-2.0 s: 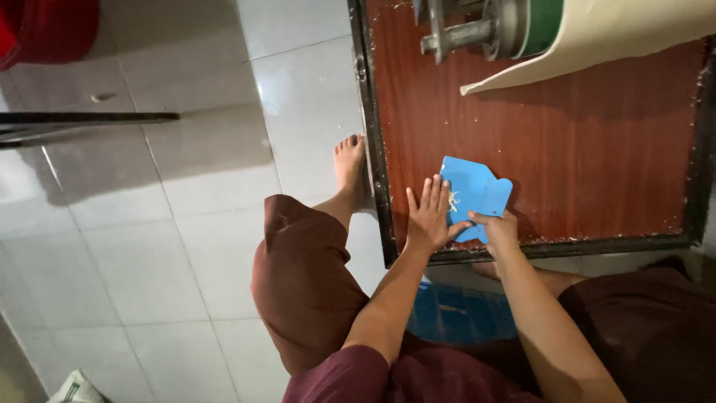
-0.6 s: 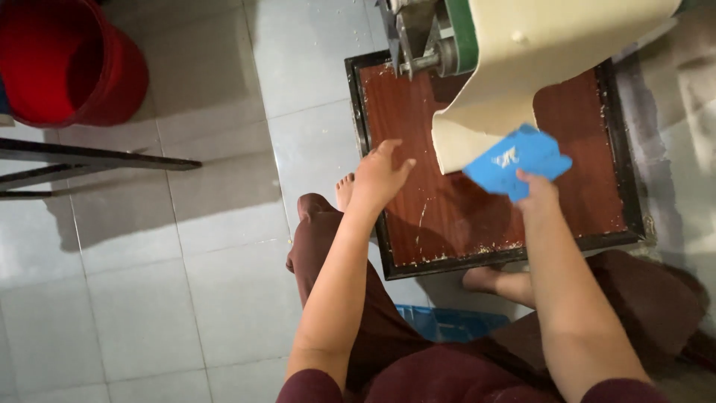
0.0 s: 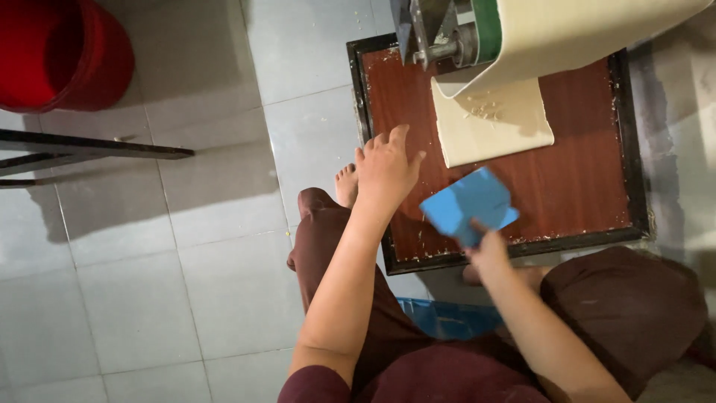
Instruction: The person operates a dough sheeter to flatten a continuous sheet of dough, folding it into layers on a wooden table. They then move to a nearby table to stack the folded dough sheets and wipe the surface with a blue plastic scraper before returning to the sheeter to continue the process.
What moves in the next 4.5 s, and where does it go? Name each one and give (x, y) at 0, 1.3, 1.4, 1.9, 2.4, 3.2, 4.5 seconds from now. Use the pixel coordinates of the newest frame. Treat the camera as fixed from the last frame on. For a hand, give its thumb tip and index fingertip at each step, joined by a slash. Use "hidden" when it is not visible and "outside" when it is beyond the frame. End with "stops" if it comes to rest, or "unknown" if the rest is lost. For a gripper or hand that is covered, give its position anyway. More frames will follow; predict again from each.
blue plastic scraper: (469, 207) (455, 203) stops
pale dough sheet: (526, 67) (579, 37) (580, 40) (580, 43) (567, 50) (535, 78) (570, 56)
left hand: (421, 156)/(403, 130) (517, 71)/(494, 52) (517, 77)/(504, 79) (519, 79)/(507, 86) (513, 85)/(473, 106) (453, 147)/(439, 120) (520, 70)/(514, 77)
right hand: (467, 214)/(473, 215) (644, 39)/(665, 35) (639, 40)/(655, 29) (650, 33)/(659, 24) (617, 70)/(622, 64) (562, 129)/(565, 124) (639, 42)/(648, 31)

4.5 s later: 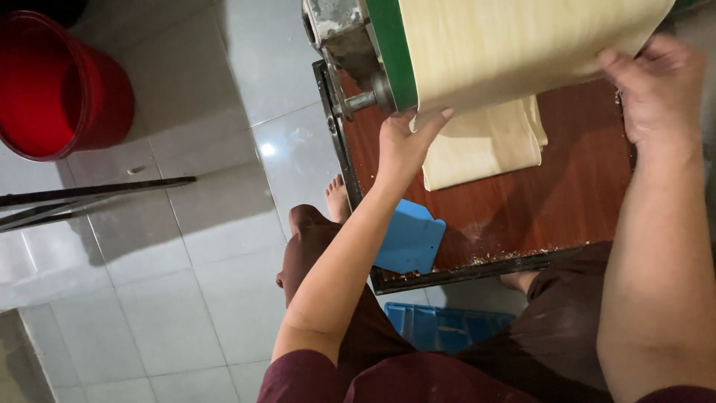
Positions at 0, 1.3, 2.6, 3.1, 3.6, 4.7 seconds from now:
pale dough sheet: (509, 84) (505, 101) (509, 90) (514, 92) (513, 104) (507, 89)
left hand: (449, 110)/(450, 112) (421, 174)/(399, 131) (459, 106)/(463, 102) (456, 128)/(432, 150) (444, 148)/(427, 162) (431, 164)/(406, 164)
right hand: (599, 53)/(612, 38) (530, 142)/(558, 133) (657, 35)/(650, 10) (568, 112)/(575, 93) (537, 152)/(553, 134) (516, 170)/(541, 183)

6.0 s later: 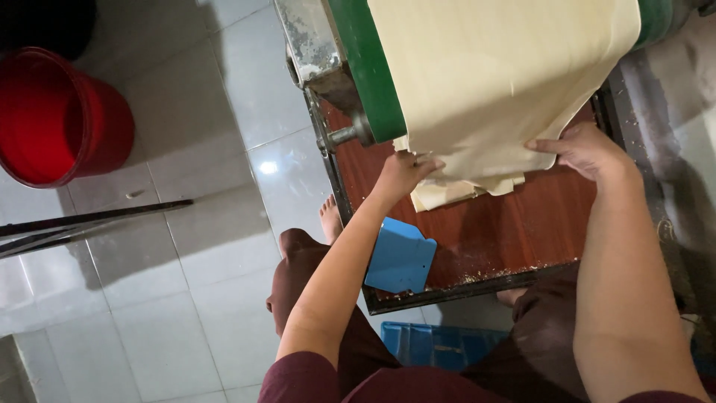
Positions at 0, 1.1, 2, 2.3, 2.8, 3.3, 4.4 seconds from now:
pale dough sheet: (492, 106) (484, 122) (492, 103) (491, 108) (496, 122) (496, 134) (499, 107)
left hand: (441, 164)/(436, 162) (436, 203)/(416, 213) (448, 132)/(442, 106) (447, 154)/(451, 149) (451, 183)/(434, 189) (425, 215)/(425, 205) (449, 144)/(448, 134)
right hand: (530, 147)/(535, 139) (501, 185)/(524, 180) (567, 102)/(575, 82) (549, 128)/(552, 112) (524, 163)/(524, 150) (508, 188)/(530, 187) (586, 98)/(606, 91)

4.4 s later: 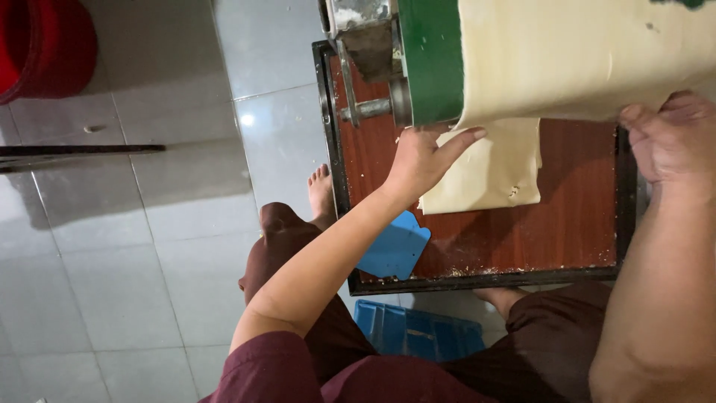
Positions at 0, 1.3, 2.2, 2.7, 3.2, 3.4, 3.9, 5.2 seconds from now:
pale dough sheet: (531, 101) (505, 135) (509, 121) (523, 111) (523, 119) (523, 125) (516, 132) (543, 122)
left hand: (478, 135)/(476, 123) (437, 204)/(425, 202) (443, 157)/(419, 140) (483, 141)/(481, 124) (482, 147)/(484, 137) (473, 154)/(430, 170) (458, 173)/(426, 180) (491, 145)/(488, 134)
right hand: (621, 108)/(645, 104) (512, 192)/(529, 173) (566, 120)/(629, 110) (621, 112)/(650, 74) (563, 156)/(566, 133) (550, 166)/(553, 144) (523, 197)/(548, 183) (621, 114)/(646, 78)

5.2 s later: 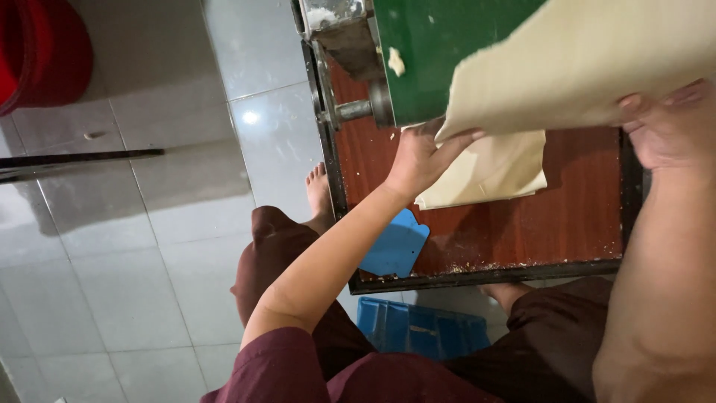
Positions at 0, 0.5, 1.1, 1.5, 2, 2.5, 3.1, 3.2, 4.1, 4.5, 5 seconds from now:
pale dough sheet: (526, 112) (478, 155) (486, 157) (505, 180) (483, 170) (485, 264) stops
pale dough sheet: hidden hidden hidden (537, 34) (537, 34) (537, 34) (534, 72) (531, 73) (506, 90) (520, 85) (528, 94)
left hand: (477, 137)/(473, 126) (445, 168)/(417, 182) (435, 149)/(419, 157) (435, 154)/(428, 148) (432, 150)/(393, 152) (441, 152)/(455, 109) (443, 132)/(439, 117) (439, 133)/(437, 113) (422, 186)/(411, 192) (449, 147)/(408, 120) (462, 154)/(462, 124)
right hand: (615, 98)/(640, 59) (512, 156)/(543, 165) (516, 135)/(538, 143) (529, 150)/(545, 150) (493, 158)/(531, 146) (602, 95)/(618, 79) (542, 141)/(553, 127) (530, 142)/(554, 133) (509, 194)/(526, 194) (589, 96)/(619, 61) (593, 114)/(607, 81)

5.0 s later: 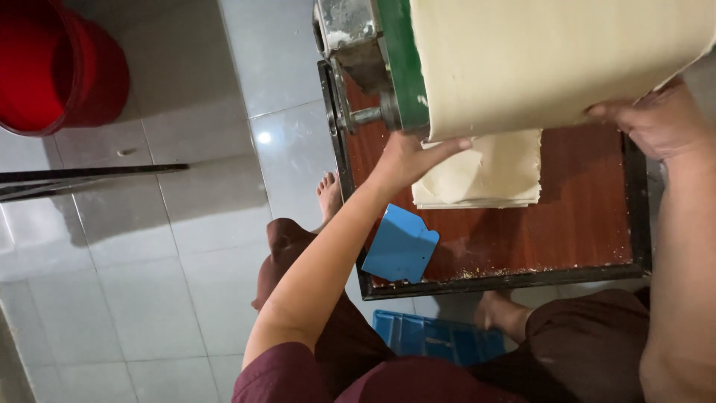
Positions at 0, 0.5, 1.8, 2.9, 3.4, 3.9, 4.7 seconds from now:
pale dough sheet: (475, 205) (475, 205) hidden hidden hidden hidden (683, 384)
pale dough sheet: (526, 95) (523, 106) (506, 106) (481, 164) (482, 200) (483, 242) outside
left hand: (467, 146)/(466, 121) (454, 145)/(448, 144) (468, 130)/(451, 107) (437, 160)/(399, 153) (443, 162)/(425, 178) (444, 156)/(426, 163) (471, 393)/(445, 303)
right hand: (589, 112)/(599, 83) (542, 171)/(555, 164) (556, 106)/(576, 71) (518, 161)/(546, 169) (506, 144)/(528, 140) (514, 127)/(529, 140) outside

